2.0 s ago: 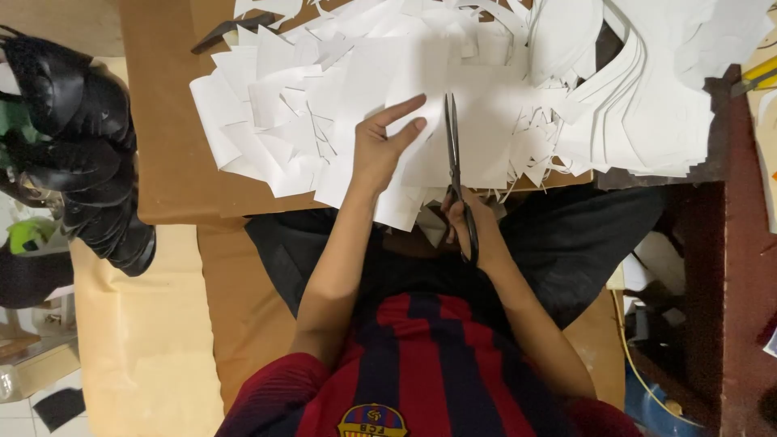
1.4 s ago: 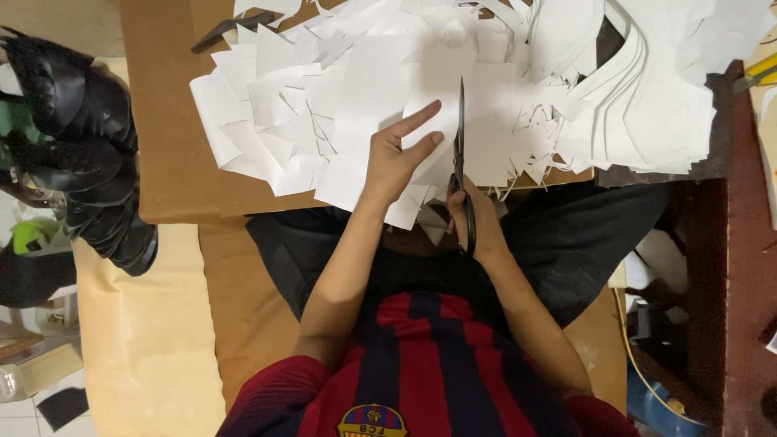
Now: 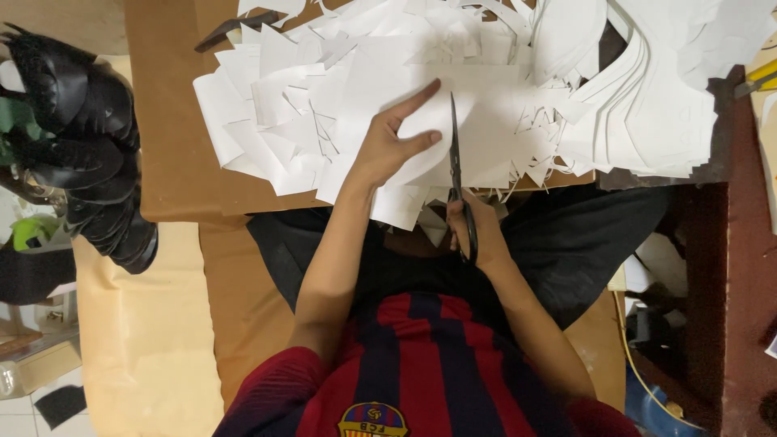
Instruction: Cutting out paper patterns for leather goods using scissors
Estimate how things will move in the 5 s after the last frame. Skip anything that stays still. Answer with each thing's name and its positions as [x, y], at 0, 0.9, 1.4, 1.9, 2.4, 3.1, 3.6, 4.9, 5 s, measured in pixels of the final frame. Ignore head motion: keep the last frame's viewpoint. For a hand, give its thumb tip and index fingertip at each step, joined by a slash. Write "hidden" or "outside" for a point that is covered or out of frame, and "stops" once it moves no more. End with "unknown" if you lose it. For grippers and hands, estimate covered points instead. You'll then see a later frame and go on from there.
large black scissors: [456, 177] [462, 173] [476, 121] [453, 125] [488, 116] [528, 128] [521, 126] [465, 199] [466, 197]
white paper pattern piece: [425, 121] [432, 135] [451, 81] outside [589, 41] stops
white paper sheet cut into a pattern: [486, 129] [486, 129] [486, 129] [486, 129] [486, 129] [461, 137] [458, 117] [452, 105] [451, 104]
left hand: [442, 141]/[437, 88] [445, 150]/[443, 101] [453, 100]/[449, 91] [532, 46]/[535, 34] [512, 68]/[515, 59] [459, 152]/[418, 110] [456, 144]/[416, 120] [462, 158]/[452, 122] [463, 157]/[452, 122]
right hand: [451, 203]/[448, 220] [456, 193]/[453, 210] [472, 155]/[499, 153] [467, 160]/[482, 133] [485, 148]/[508, 129] [498, 153]/[529, 148] [505, 157]/[536, 148] [462, 212]/[456, 236] [463, 212]/[456, 234]

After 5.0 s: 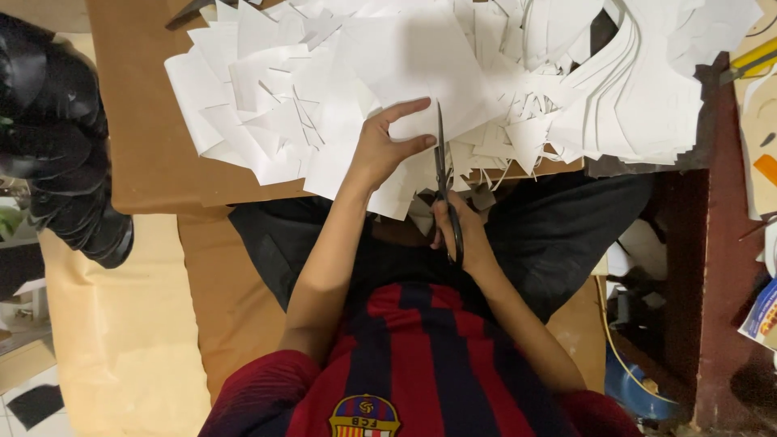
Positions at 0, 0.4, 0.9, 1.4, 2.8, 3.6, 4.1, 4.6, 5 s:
large black scissors: [443, 182] [444, 182] [444, 186] [445, 177] [446, 175] [444, 160] [443, 158] [448, 152] [444, 152]
white paper sheet cut into a pattern: [421, 80] [421, 81] [422, 84] [431, 95] [431, 118] [425, 111] [422, 108] [419, 121] [414, 121]
left hand: [439, 141]/[428, 104] [441, 140]/[428, 104] [441, 141]/[430, 105] [438, 140]/[428, 105] [435, 143]/[431, 105] [436, 126]/[426, 81] [433, 124]/[425, 79] [440, 137]/[433, 92] [436, 136]/[429, 92]
right hand: [440, 197]/[433, 220] [442, 196]/[434, 220] [441, 197]/[441, 229] [444, 188]/[437, 223] [449, 185]/[440, 222] [443, 173]/[436, 200] [442, 172]/[439, 202] [447, 163]/[437, 174] [441, 161]/[432, 187]

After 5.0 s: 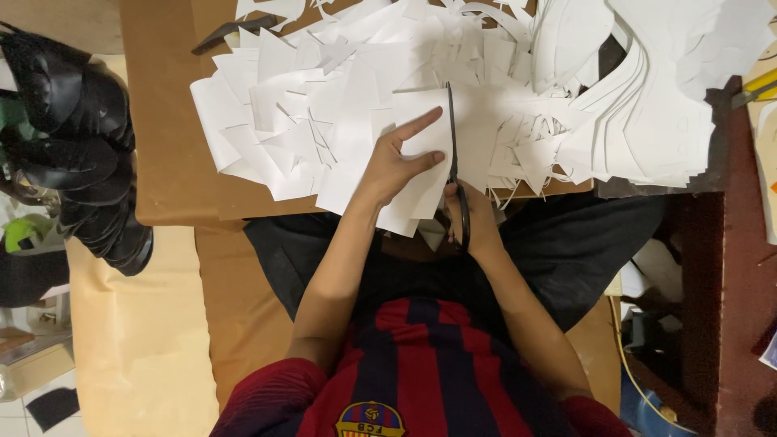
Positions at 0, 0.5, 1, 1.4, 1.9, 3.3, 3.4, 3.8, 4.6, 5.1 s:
large black scissors: [454, 170] [512, 126] [528, 132] [510, 133] [453, 197] [455, 189] [455, 187] [461, 176] stops
white paper sheet cut into a pattern: [424, 141] [440, 159] [453, 116] [438, 113] [419, 85] [428, 104] [430, 103] [441, 120] [435, 120] [428, 106]
left hand: [445, 156]/[439, 113] [440, 193]/[442, 182] [367, 136]/[396, 139] [452, 125]/[447, 99] [435, 117]/[420, 76] [441, 132]/[431, 91] [442, 134]/[431, 91] [449, 151]/[441, 112] [450, 135]/[436, 97] [440, 129]/[430, 91]
right hand: [450, 180]/[442, 204] [457, 150]/[478, 152] [479, 120]/[498, 126] [438, 138]/[456, 141] [445, 220]/[436, 215] [449, 205]/[449, 232] [448, 203]/[447, 230] [459, 189]/[447, 216] [454, 191]/[448, 192] [451, 195]/[451, 221]

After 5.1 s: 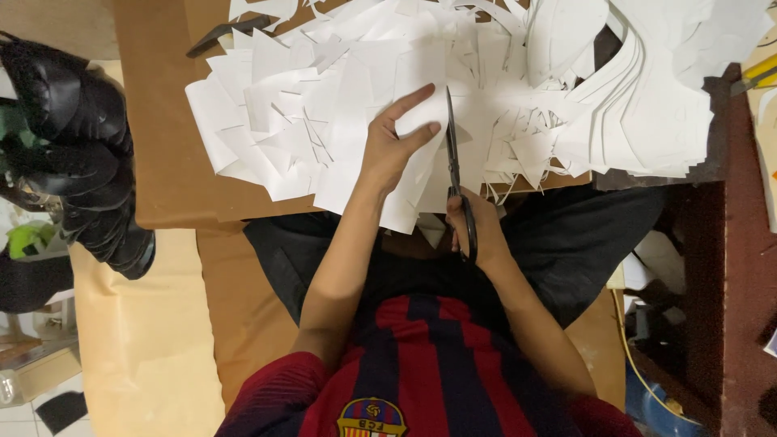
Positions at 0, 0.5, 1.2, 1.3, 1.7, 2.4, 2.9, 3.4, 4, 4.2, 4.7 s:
large black scissors: [454, 172] [456, 169] [456, 178] [457, 178] [459, 172] [461, 169] [462, 162] [465, 143] [412, 198] [410, 200] [483, 122]
white paper sheet cut into a pattern: [425, 103] [434, 104] [430, 108] [429, 107] [431, 127] [434, 130] [430, 132] [418, 118] [445, 89] [440, 88] [578, 46]
left hand: [438, 126]/[426, 88] [444, 128]/[432, 93] [438, 133]/[431, 82] [438, 134]/[431, 80] [447, 145]/[438, 92] [447, 151]/[442, 94] [446, 153]/[443, 95] [430, 120]/[423, 98] [442, 115]/[441, 98] [447, 121]/[440, 112] [433, 154]/[398, 117]
right hand: [449, 192]/[450, 218] [453, 201]/[442, 207] [446, 204]/[447, 217] [451, 212]/[450, 218] [449, 196]/[454, 225] [454, 190]/[446, 201] [457, 188]/[453, 199] [455, 159]/[465, 178] [407, 219]/[427, 207] [408, 224]/[427, 210] [477, 145]/[497, 145]

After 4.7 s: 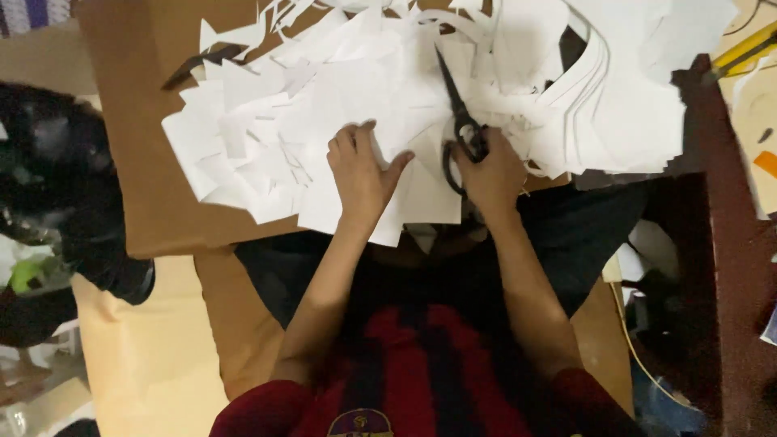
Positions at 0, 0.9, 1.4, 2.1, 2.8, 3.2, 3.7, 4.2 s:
large black scissors: [463, 121] [484, 130] [535, 126] [454, 212] [445, 195] [447, 193] [445, 193] [449, 186]
white paper half sheet: [431, 170] [431, 128] [451, 144] [392, 103] [395, 116] [398, 117] [400, 117] [413, 134]
left hand: [414, 156]/[375, 121] [447, 137]/[415, 110] [414, 130]/[362, 81] [418, 140]/[408, 94] [428, 154]/[418, 103] [430, 155]/[420, 105] [430, 155]/[420, 105] [441, 169]/[432, 117]
right hand: [457, 145]/[479, 144] [456, 164]/[477, 157] [478, 155]/[505, 155] [443, 238]/[434, 221] [440, 223]/[432, 200] [439, 223]/[435, 221] [439, 223]/[439, 236] [446, 201]/[436, 214]

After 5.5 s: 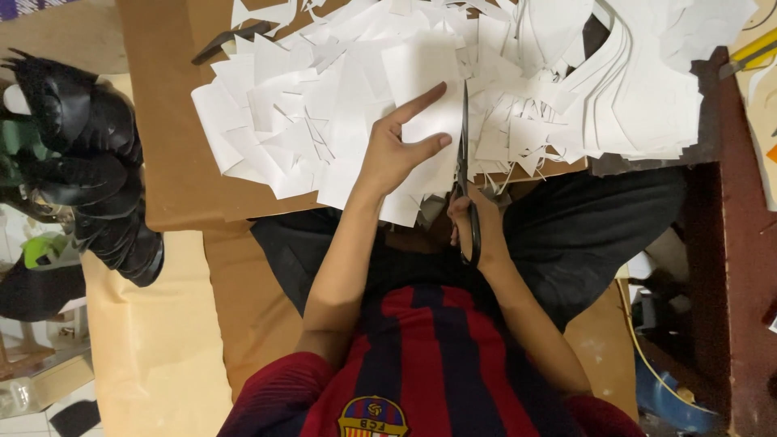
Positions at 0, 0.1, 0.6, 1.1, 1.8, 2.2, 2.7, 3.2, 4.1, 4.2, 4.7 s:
large black scissors: [463, 172] [462, 172] [461, 176] [460, 169] [461, 158] [498, 125] [550, 115] [450, 182] stops
white paper half sheet: [427, 112] [427, 112] [430, 105] [427, 119] [428, 130] [434, 143] [444, 106] [400, 61] [414, 96] [414, 95] [405, 91]
left hand: [452, 140]/[440, 91] [450, 141]/[439, 93] [451, 131]/[442, 79] [451, 140]/[443, 89] [455, 144]/[447, 97] [444, 170]/[446, 153] [430, 164]/[430, 165] [419, 106]/[406, 57] [427, 130]/[424, 85] [427, 130]/[424, 85] [431, 127]/[418, 81]
right hand: [455, 194]/[450, 212] [459, 199]/[453, 216] [450, 213]/[448, 193] [453, 193]/[448, 207] [456, 168]/[451, 197] [481, 135]/[469, 167] [475, 124]/[501, 129] [441, 205]/[429, 200] [444, 208]/[435, 192] [442, 208]/[438, 211] [439, 209]/[441, 222]

